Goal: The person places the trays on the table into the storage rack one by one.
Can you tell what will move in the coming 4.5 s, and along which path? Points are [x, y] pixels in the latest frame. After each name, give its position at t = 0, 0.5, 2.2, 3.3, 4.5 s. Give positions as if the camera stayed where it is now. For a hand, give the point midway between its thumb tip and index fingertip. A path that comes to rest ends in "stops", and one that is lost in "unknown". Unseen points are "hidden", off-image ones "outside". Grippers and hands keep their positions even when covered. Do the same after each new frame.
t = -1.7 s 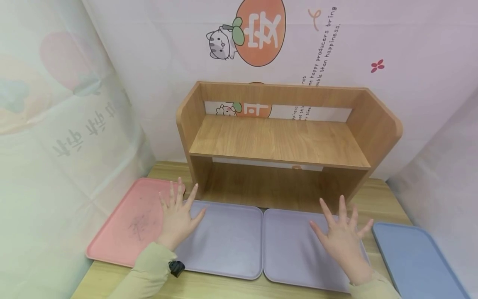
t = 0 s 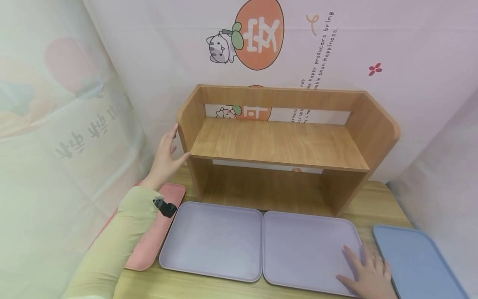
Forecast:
light purple tray: [313, 252] [313, 252] [319, 253] [320, 247] [280, 207]
right hand: [345, 258] [348, 263] [379, 265] [383, 254] [355, 217]

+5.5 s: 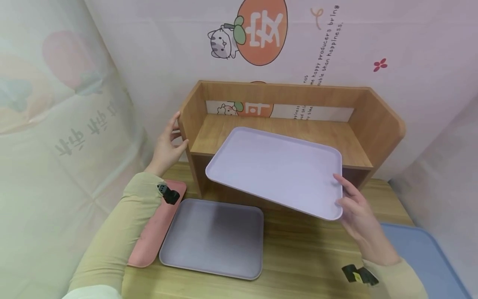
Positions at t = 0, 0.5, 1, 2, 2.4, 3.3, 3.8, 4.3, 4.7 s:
light purple tray: [279, 169] [274, 164] [268, 159] [256, 153] [256, 153] [254, 156] stops
right hand: [338, 188] [323, 181] [313, 173] [288, 172] [302, 157] [291, 173] [288, 178] [305, 172] [305, 172]

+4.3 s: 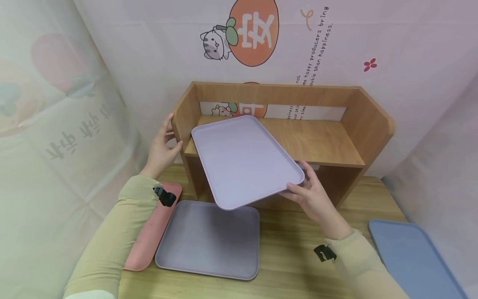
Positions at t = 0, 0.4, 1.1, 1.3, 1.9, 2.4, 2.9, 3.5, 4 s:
light purple tray: [244, 157] [244, 157] [235, 162] [232, 161] [228, 156] [226, 150] [226, 146] stops
right hand: [298, 171] [298, 171] [285, 184] [282, 185] [272, 182] [267, 176] [264, 170] [268, 174] [284, 189]

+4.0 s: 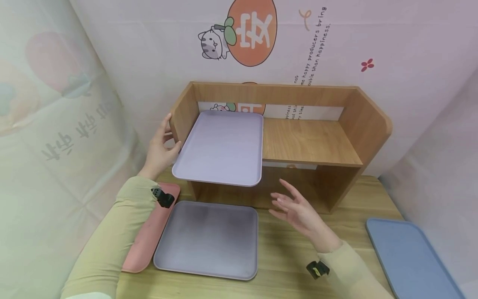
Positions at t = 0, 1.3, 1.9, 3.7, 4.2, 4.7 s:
blue tray: [410, 262] [410, 262] [410, 262] [371, 248] [372, 250] [368, 252]
right hand: [283, 188] [373, 247] [369, 254] [374, 256] [388, 270] [391, 274]

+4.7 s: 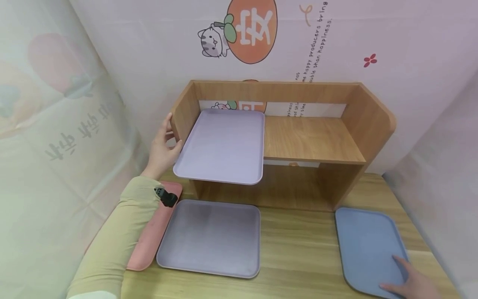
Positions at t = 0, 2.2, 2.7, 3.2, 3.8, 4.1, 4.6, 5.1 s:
blue tray: [371, 251] [417, 212] [417, 191] [416, 165] [337, 167] [323, 172] [318, 165] [316, 155]
right hand: [395, 273] [447, 227] unknown

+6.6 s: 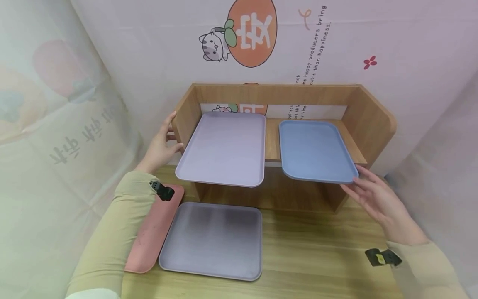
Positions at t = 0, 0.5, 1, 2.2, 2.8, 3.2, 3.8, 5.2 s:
right hand: [357, 171] [350, 163] [349, 162] [350, 183] [320, 206] [299, 223] [284, 227] [264, 238]

